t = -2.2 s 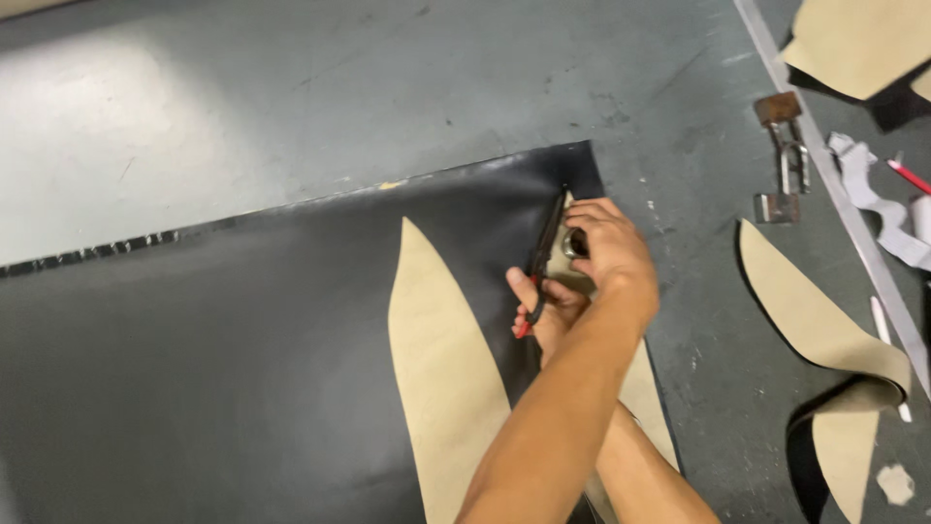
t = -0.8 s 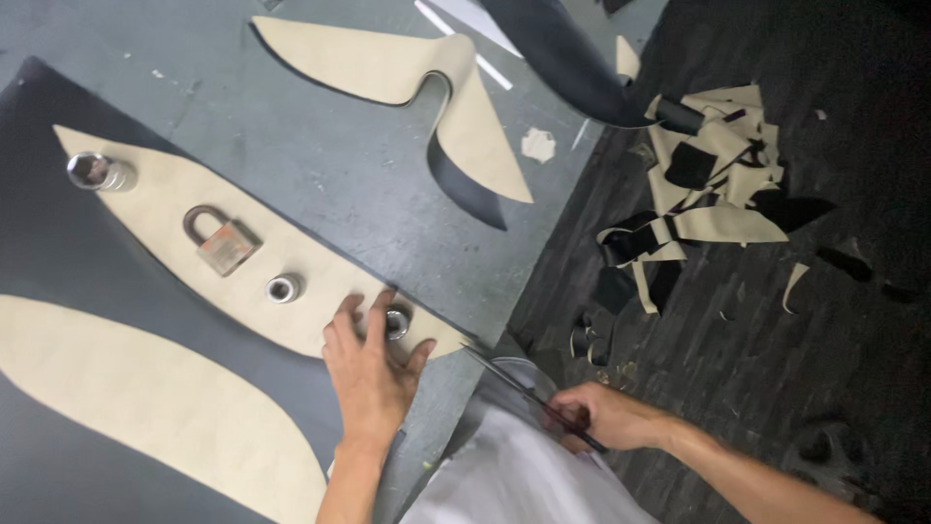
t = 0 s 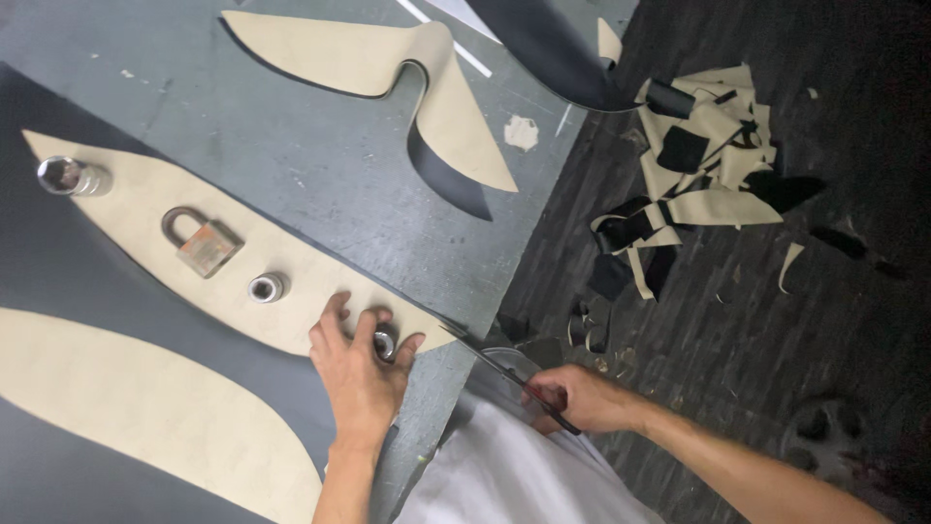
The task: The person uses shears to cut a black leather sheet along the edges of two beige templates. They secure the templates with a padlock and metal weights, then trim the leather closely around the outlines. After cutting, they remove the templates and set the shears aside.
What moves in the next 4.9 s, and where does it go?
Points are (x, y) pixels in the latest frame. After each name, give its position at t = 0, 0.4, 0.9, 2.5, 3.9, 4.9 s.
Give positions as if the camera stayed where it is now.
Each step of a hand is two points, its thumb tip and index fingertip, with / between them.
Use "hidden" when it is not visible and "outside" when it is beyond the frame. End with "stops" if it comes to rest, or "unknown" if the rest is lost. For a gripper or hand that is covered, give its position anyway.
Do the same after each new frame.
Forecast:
black shears with red-trimmed handles: (512, 377) (514, 378) (676, 381) (749, 447) (551, 361) (547, 364)
left hand: (422, 342)/(386, 316) (419, 342)/(384, 318) (381, 333)/(338, 307) (410, 324)/(375, 296) (440, 337)/(386, 296) (443, 336)/(387, 296)
right hand: (533, 436)/(528, 408) (533, 437)/(541, 408) (681, 431)/(687, 412) (729, 443)/(742, 460) (575, 411)/(559, 388) (559, 416)/(548, 380)

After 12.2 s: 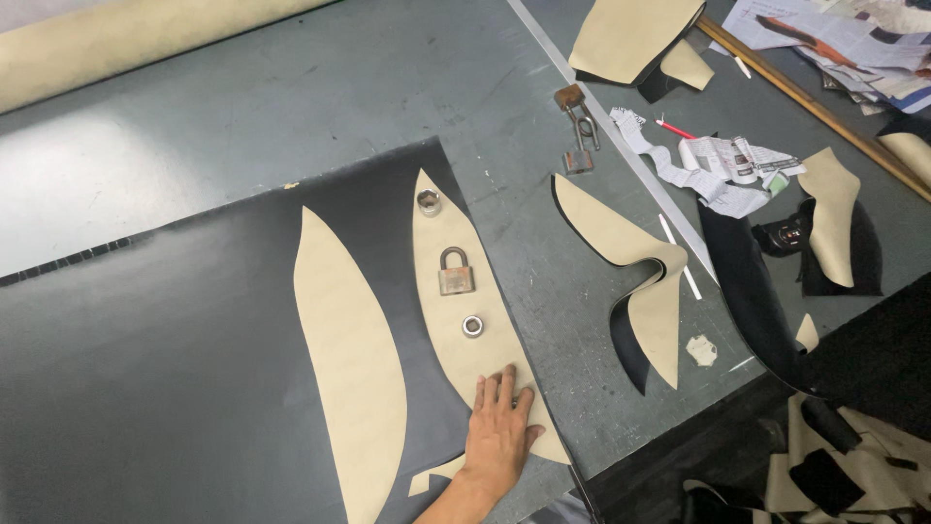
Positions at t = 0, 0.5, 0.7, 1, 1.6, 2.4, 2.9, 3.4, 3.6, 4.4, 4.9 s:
black shears with red-trimmed handles: hidden hidden hidden hidden outside outside outside (594, 523) stops
left hand: (542, 434)/(526, 392) (540, 433)/(525, 392) (541, 433)/(527, 391) (545, 436)/(527, 388) (547, 443)/(529, 387) (548, 445)/(529, 385) (548, 446)/(527, 388) (545, 445)/(526, 389) (546, 446)/(526, 389) (528, 420)/(525, 390) (510, 424)/(525, 388)

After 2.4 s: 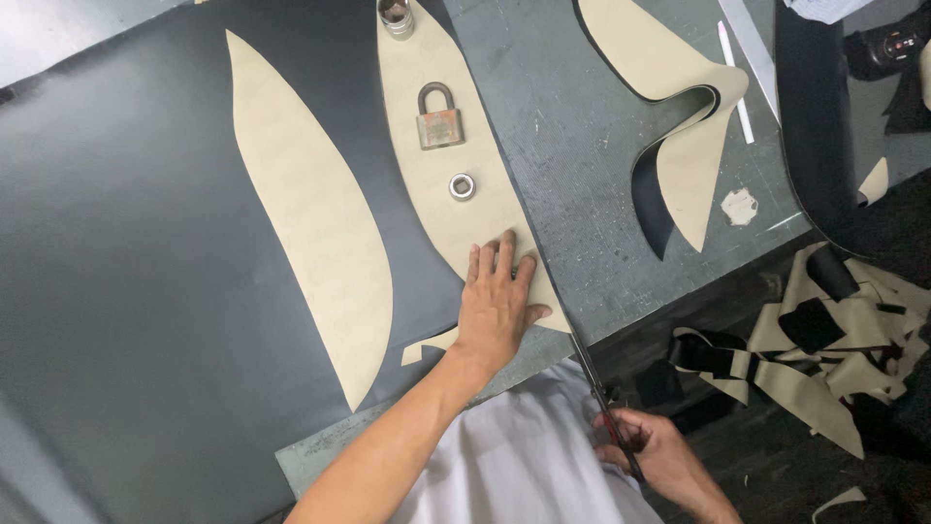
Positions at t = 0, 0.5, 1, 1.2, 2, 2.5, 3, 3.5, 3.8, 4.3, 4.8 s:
black shears with red-trimmed handles: (601, 402) (598, 397) (590, 377) (591, 377) (590, 373) (592, 374) (593, 377) (590, 367) (590, 367) (584, 351) (584, 351)
left hand: (549, 314)/(530, 253) (548, 315)/(528, 256) (546, 314)/(527, 257) (546, 315)/(527, 257) (529, 289)/(525, 259) (509, 294)/(525, 256) (513, 296)/(526, 258) (523, 287)/(525, 251) (525, 292)/(525, 249) (525, 299)/(523, 249) (506, 293)/(518, 246)
right hand: (594, 452)/(597, 431) (596, 451)/(596, 432) (593, 415)/(580, 402) (597, 405)/(574, 395) (599, 402)/(575, 387) (583, 415)/(586, 398) (577, 417)/(583, 402) (572, 407)/(580, 390) (572, 406)/(580, 391) (565, 390)/(575, 375) (565, 387)/(573, 374)

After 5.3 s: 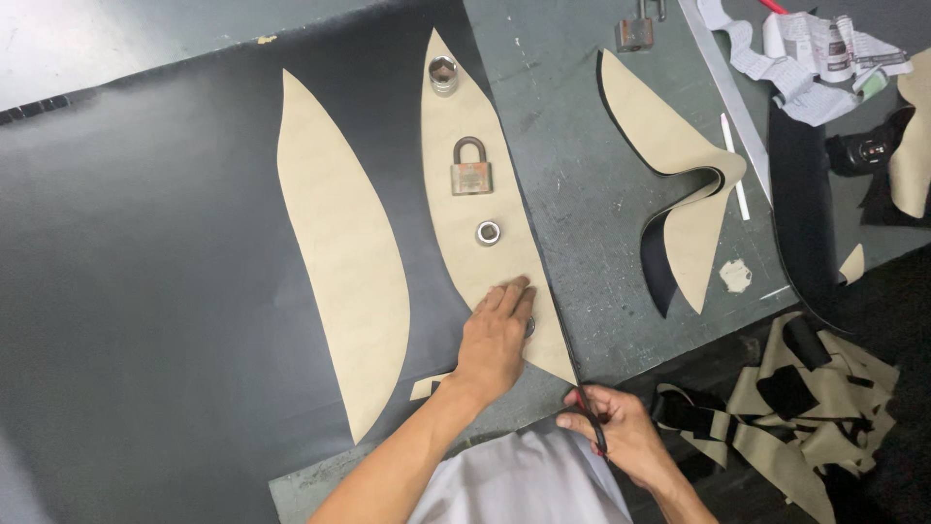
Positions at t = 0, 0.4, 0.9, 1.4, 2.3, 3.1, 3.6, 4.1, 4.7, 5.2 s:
black shears with red-trimmed handles: (579, 387) (572, 370) (573, 367) (571, 361) (564, 337) (556, 314) (553, 302) (549, 302) (546, 311) (552, 312)
left hand: (514, 334)/(531, 289) (517, 336)/(530, 289) (524, 307)/(524, 264) (503, 282)/(512, 229) (501, 282)/(511, 230) (502, 284)/(510, 233) (501, 284)/(508, 234) (505, 281)/(511, 225) (499, 174)/(496, 151) (510, 180)/(497, 149)
right hand: (560, 420)/(566, 411) (553, 405)/(561, 399) (552, 402)/(560, 398) (548, 391)/(553, 382) (544, 368)/(548, 358) (535, 344)/(542, 341) (527, 330)/(538, 328) (527, 330)/(536, 330) (524, 341)/(537, 338) (532, 342)/(539, 338)

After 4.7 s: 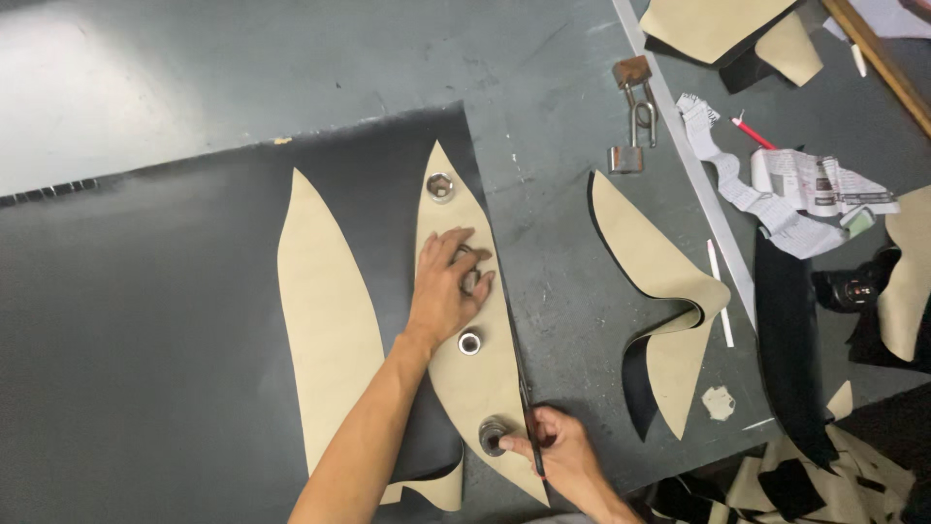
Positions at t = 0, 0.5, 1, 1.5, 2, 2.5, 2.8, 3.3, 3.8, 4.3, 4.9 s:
black shears with red-trimmed handles: (528, 410) (535, 412) (539, 403) (531, 382) (527, 366) (527, 364) (528, 361) (521, 341) (518, 329) (519, 339) (520, 346)
left hand: (488, 278)/(487, 256) (498, 286)/(487, 256) (495, 282)/(490, 257) (490, 279)/(489, 255) (487, 277)/(490, 250) (486, 278)/(489, 250) (486, 277)/(489, 250) (486, 278)/(485, 243) (484, 278)/(486, 242) (467, 245)/(440, 217) (469, 206)/(431, 161)
right hand: (503, 442)/(518, 438) (511, 444)/(520, 438) (516, 435)/(525, 430) (507, 410)/(518, 407) (502, 396)/(516, 397) (503, 393)/(513, 392) (502, 391)/(511, 389) (497, 371)/(511, 372) (494, 359)/(509, 363) (492, 363)/(505, 363) (493, 370)/(505, 367)

